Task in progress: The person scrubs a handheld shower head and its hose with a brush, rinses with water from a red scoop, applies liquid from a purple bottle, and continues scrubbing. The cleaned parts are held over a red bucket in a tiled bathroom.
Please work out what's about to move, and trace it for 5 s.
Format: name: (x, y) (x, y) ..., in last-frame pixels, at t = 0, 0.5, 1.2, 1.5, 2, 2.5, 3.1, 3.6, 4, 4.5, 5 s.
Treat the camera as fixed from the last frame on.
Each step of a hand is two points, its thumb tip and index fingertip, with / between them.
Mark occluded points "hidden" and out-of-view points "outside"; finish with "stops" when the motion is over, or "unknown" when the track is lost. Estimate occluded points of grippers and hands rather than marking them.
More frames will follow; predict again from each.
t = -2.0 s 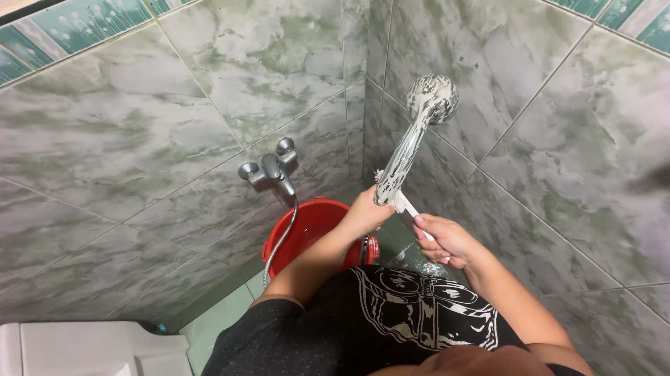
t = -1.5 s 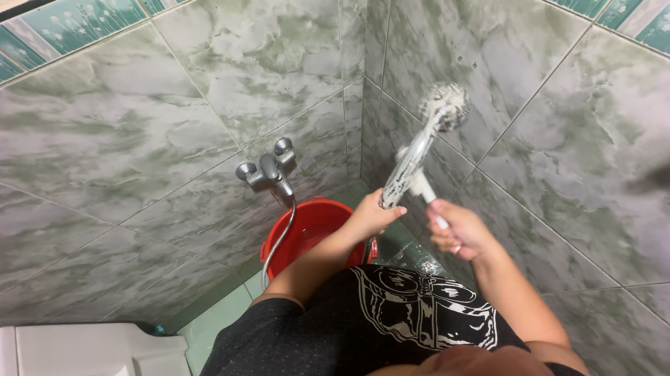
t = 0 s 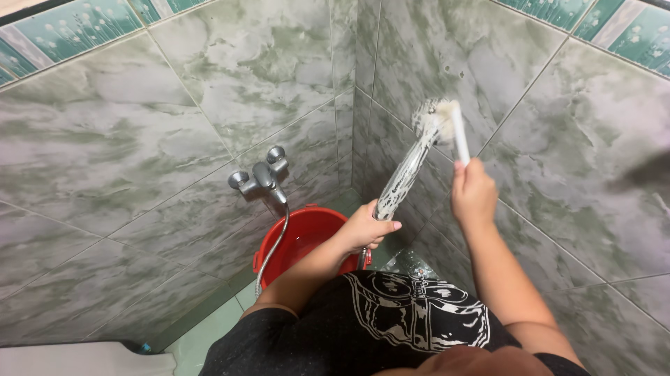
chrome handheld shower head with hose: (415, 158) (424, 156) (414, 154) (411, 157) (414, 164) (418, 168) (413, 164) (399, 160) (387, 160) (381, 163) (372, 162)
white scrub brush: (460, 141) (476, 142) (473, 127) (452, 137) (461, 122) (462, 121) (459, 118) (447, 121) (434, 134) (433, 134) (437, 140)
left hand: (397, 224)/(391, 211) (398, 227)/(394, 215) (394, 223)/(389, 210) (390, 225)/(387, 211) (383, 224)/(378, 215) (374, 221)/(370, 217) (366, 220)/(362, 215) (373, 222)/(366, 217) (373, 226)/(367, 216) (371, 230)/(365, 220) (369, 231)/(358, 222)
right hand: (458, 162)/(465, 172) (471, 163)/(470, 172) (469, 152)/(474, 164) (453, 160)/(463, 170) (469, 148)/(483, 158) (471, 145)/(487, 155) (467, 145)/(483, 154) (452, 147)/(465, 158) (436, 158)/(447, 167) (435, 157)/(444, 167) (435, 162)/(442, 171)

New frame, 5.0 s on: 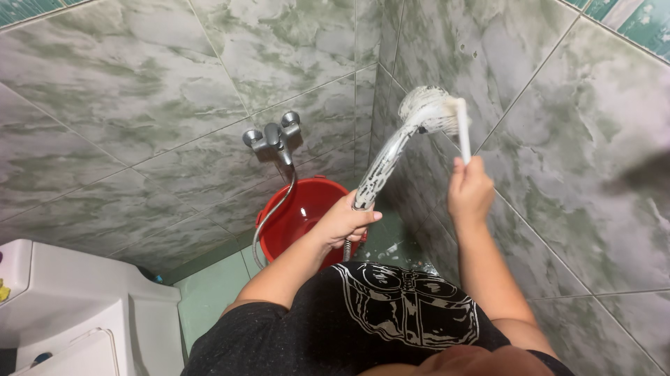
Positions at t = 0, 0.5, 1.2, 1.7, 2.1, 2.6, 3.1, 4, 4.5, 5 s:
chrome handheld shower head with hose: (394, 147) (385, 144) (362, 137) (310, 158) (275, 165) (287, 181) (303, 186) (352, 172) (414, 164) hidden
white scrub brush: (464, 137) (449, 141) (395, 179) (335, 185) (307, 191) (316, 205) (326, 212) (364, 196) (415, 181) (412, 177)
red plastic scoop: hidden hidden hidden hidden (346, 232) (346, 232) (356, 225) (392, 209) (457, 157) (459, 144)
left hand: (378, 215)/(368, 205) (374, 213)/(360, 208) (367, 210)/(369, 191) (328, 217)/(324, 207) (297, 229)/(288, 215) (306, 236)/(302, 227) (315, 236)/(313, 227) (343, 220)/(340, 208) (407, 185)/(405, 182) (421, 169)/(418, 165)
right hand: (458, 159)/(463, 170) (447, 160)/(453, 166) (389, 198)/(379, 197) (343, 215)/(338, 197) (354, 240)/(351, 239) (338, 271)/(336, 276) (325, 259)/(324, 264) (398, 239)/(399, 245) (461, 191)/(462, 194) (455, 177)/(457, 179)

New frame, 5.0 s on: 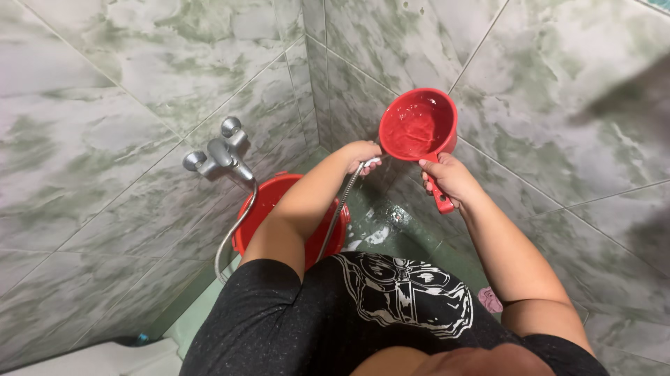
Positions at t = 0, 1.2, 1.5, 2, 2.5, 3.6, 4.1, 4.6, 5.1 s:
chrome handheld shower head with hose: hidden (370, 139) (376, 143) (373, 142) (380, 141) (395, 163) (402, 165) (393, 161) (407, 163)
white scrub brush: (373, 163) (376, 155) (384, 161) (379, 160) (382, 163) (398, 188) (401, 192) (389, 180) (401, 187)
red plastic scoop: (419, 127) (413, 110) (418, 110) (416, 113) (430, 113) (459, 108) (479, 107) (494, 106) (492, 105)
left hand: (382, 152)/(378, 148) (374, 164)/(369, 156) (376, 173)/(369, 163) (380, 156)/(374, 157) (374, 159)/(374, 166) (376, 193)/(373, 198) (375, 198)/(376, 202) (368, 192)/(376, 193) (374, 205)/(370, 193)
right hand: (422, 162)/(424, 164) (416, 150)/(420, 151) (419, 148)/(424, 150) (421, 155)/(425, 156) (433, 156)/(436, 157) (454, 149)/(461, 151) (470, 148)/(477, 150) (485, 148)/(489, 151) (483, 150)/(488, 151)

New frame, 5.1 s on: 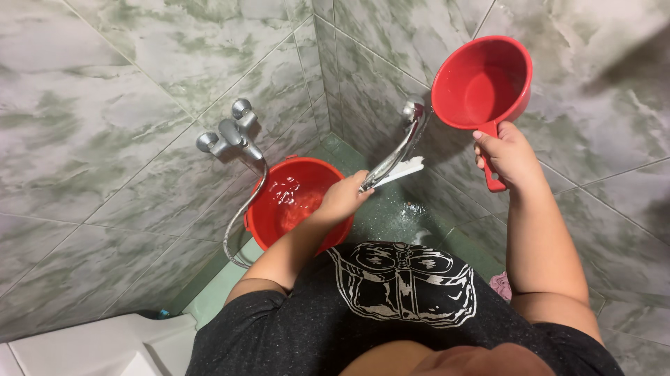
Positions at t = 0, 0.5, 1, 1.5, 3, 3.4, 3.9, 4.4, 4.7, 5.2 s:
chrome handheld shower head with hose: (402, 149) (387, 145) (372, 147) (372, 150) (371, 135) (365, 137) (359, 130) (365, 133) (372, 120) (392, 123)
white scrub brush: (397, 173) (365, 154) (347, 150) (348, 152) (368, 153) (376, 153) (371, 143) (374, 165) (383, 151) (400, 136)
red plastic scoop: (483, 86) (467, 83) (445, 80) (442, 76) (488, 90) (484, 103) (451, 106) (419, 114) (426, 103) (453, 91)
left hand: (370, 192)/(366, 181) (337, 175)/(348, 157) (318, 167)/(330, 151) (320, 166)/(332, 150) (338, 157)/(356, 170) (354, 173)/(367, 177) (372, 158)/(381, 149) (380, 147)/(386, 153) (386, 161)/(385, 157) (387, 171)/(388, 161)
right hand: (477, 133)/(482, 134) (463, 130)/(470, 132) (447, 127)/(452, 127) (442, 126)/(449, 125) (480, 137)/(479, 139) (476, 148)/(475, 148) (450, 161)/(455, 157) (421, 167)/(424, 159) (423, 155)/(429, 147) (440, 143)/(448, 137)

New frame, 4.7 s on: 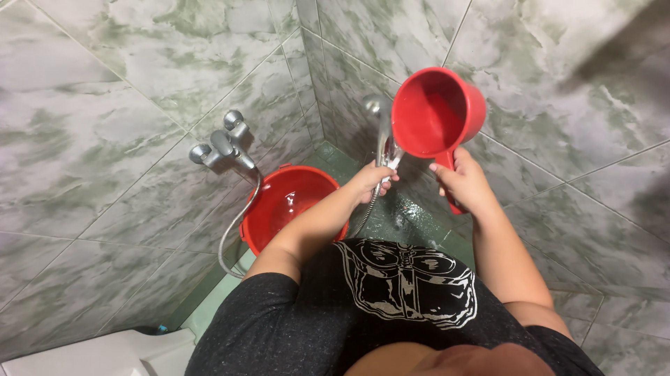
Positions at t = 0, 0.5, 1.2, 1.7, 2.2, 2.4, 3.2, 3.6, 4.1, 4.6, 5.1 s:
chrome handheld shower head with hose: (382, 131) (402, 134) (402, 141) (405, 148) (425, 167) (424, 167) (409, 148) (401, 150) stops
white scrub brush: (393, 161) (409, 148) (409, 150) (413, 156) (410, 167) (408, 167) (389, 172) (380, 176) (374, 176) stops
red plastic scoop: (437, 115) (464, 104) (459, 107) (461, 111) (499, 101) (502, 100) (495, 106) (487, 93) (454, 85) (497, 97) (426, 210)
left hand: (394, 171)/(394, 167) (395, 181)/(397, 171) (398, 180)/(399, 172) (396, 188)/(396, 173) (386, 200)/(399, 170) (385, 202)/(398, 171) (380, 183)/(389, 183) (372, 189)/(389, 186) (367, 187)/(388, 186) (365, 190)/(390, 190) (368, 191)/(392, 190)
right hand: (433, 166)/(438, 158) (450, 155)/(458, 149) (448, 161)/(456, 156) (449, 165)/(459, 159) (473, 155)/(484, 146) (476, 154)/(489, 148) (470, 156)/(483, 150) (463, 145)/(477, 140) (439, 142)/(456, 137) (458, 150)/(478, 143) (417, 225)/(418, 228)

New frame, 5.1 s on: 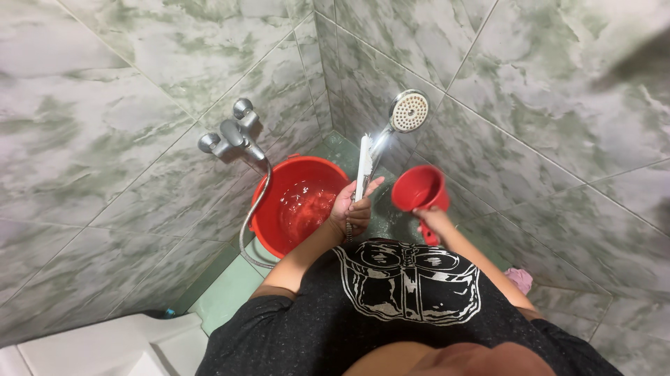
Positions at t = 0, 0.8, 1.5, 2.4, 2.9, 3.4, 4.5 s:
chrome handheld shower head with hose: (384, 136) (369, 146) (265, 226) outside outside (108, 366) (128, 303)
white scrub brush: (363, 168) (352, 185) (280, 257) outside outside (124, 375) (117, 326)
red plastic scoop: (420, 192) (366, 215) (346, 234) hidden hidden hidden (300, 283)
purple bottle: hidden outside outside outside outside outside (103, 253)
left hand: (358, 180)/(383, 178) (347, 199)/(368, 191) (284, 284)/(279, 267) outside outside outside/(153, 375) (95, 364)/(95, 357)
right hand: (412, 208)/(413, 211) (367, 231)/(372, 239) (346, 242)/(346, 245) (232, 284)/(231, 274) (106, 282)/(95, 265) outside (199, 203)/(168, 179)

